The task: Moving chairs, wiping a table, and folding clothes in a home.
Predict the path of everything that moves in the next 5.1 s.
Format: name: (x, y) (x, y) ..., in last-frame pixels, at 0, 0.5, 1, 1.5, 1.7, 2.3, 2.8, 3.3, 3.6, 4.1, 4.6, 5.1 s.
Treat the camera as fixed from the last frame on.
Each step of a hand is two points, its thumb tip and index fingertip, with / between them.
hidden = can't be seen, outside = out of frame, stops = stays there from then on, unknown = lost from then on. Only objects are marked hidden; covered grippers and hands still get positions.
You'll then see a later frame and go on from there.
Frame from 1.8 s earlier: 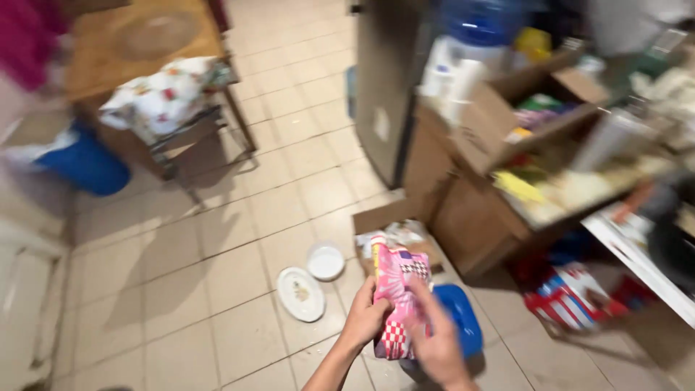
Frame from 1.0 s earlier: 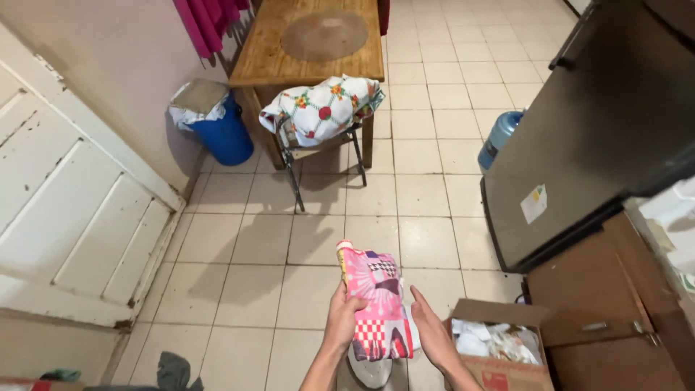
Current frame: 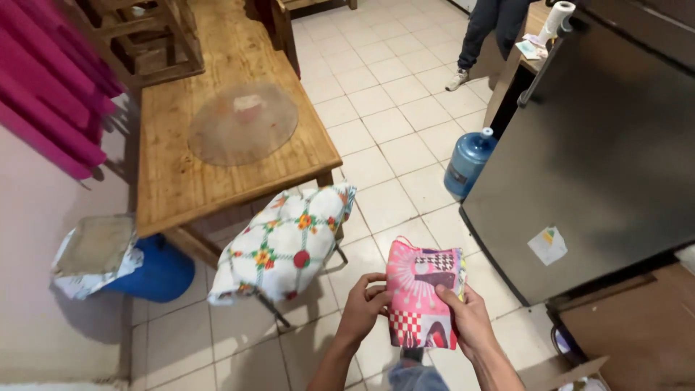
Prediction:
pink patterned cloth: (424, 295) (428, 147) (409, 71) (381, 17) outside outside outside outside outside outside outside outside
left hand: (390, 295)/(388, 281) (397, 159)/(388, 147) (372, 86)/(367, 85) (345, 29)/(341, 29) (340, 14)/(336, 14) outside outside outside outside outside outside outside
right hand: (440, 289)/(435, 284) (442, 140)/(439, 140) (418, 64)/(416, 67) (386, 10)/(385, 13) outside outside outside outside outside outside outside outside

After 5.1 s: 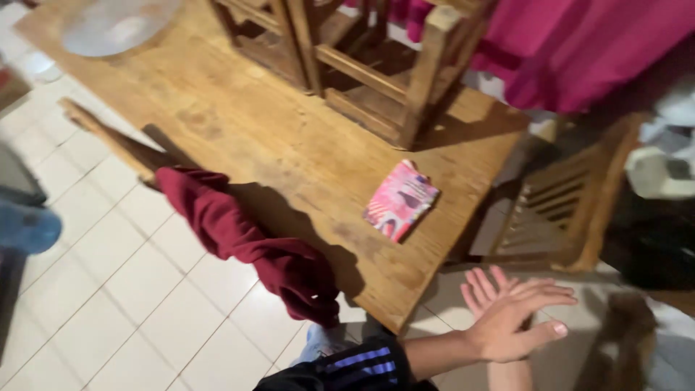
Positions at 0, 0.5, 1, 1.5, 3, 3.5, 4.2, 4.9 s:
maroon hoodie: (252, 241) (252, 241) (252, 241) (254, 239) (284, 295) (300, 333) (208, 298) (76, 292)
left hand: (559, 331)/(561, 301) (574, 288)/(602, 294) (259, 239)/(264, 227) (156, 219)/(143, 191) (172, 288)/(176, 284) outside outside outside
right hand: (535, 290)/(497, 267) (536, 305)/(525, 287) (288, 257)/(295, 229) (233, 280)/(239, 268) (304, 358)/(297, 336) outside (161, 375)/(156, 351) (37, 346)/(32, 340)

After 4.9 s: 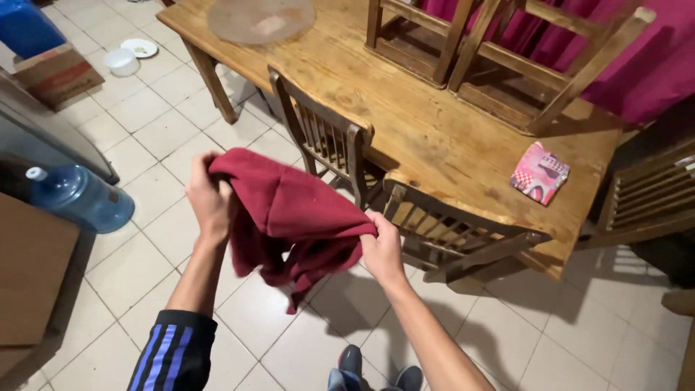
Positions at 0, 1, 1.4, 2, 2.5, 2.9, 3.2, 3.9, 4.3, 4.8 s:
maroon hoodie: (291, 220) (325, 228) (376, 231) (471, 290) (592, 376) outside outside outside outside outside
left hand: (226, 175)/(228, 157) (264, 151)/(267, 139) (328, 165)/(331, 154) (420, 248)/(423, 222) (572, 285)/(578, 278) outside outside outside outside outside
right hand: (361, 226)/(356, 221) (391, 243)/(387, 229) (460, 240)/(456, 223) (623, 323)/(631, 312) outside outside outside outside outside outside

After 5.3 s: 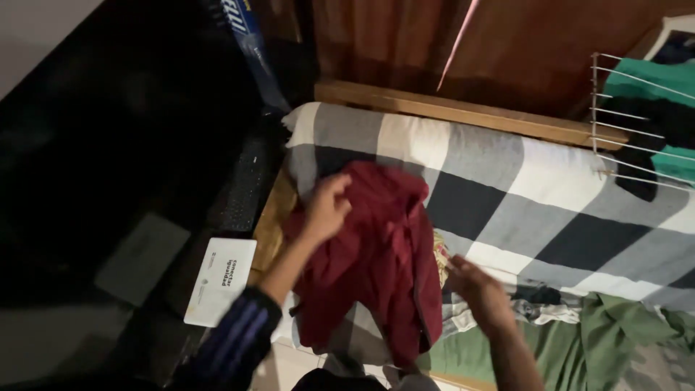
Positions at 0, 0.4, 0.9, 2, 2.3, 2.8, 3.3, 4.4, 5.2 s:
left hand: (347, 204)/(348, 179) (380, 333)/(363, 310) outside unknown
right hand: (469, 267)/(458, 259) (367, 316)/(352, 322) outside outside outside outside outside outside outside

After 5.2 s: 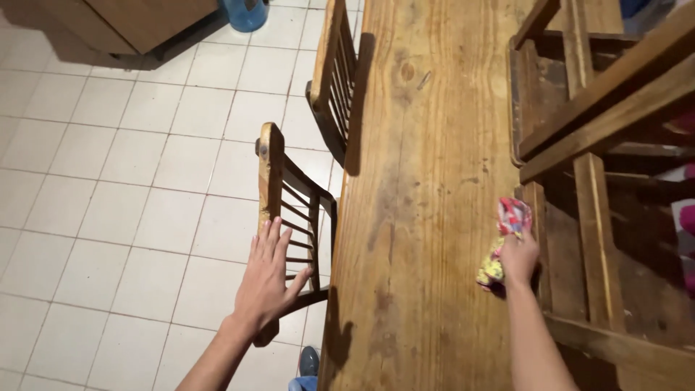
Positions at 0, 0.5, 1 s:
pink patterned cloth: (506, 243) (341, 259) (413, 322)
right hand: (510, 235)/(506, 226) (330, 267)/(327, 264) (424, 323)/(422, 318)

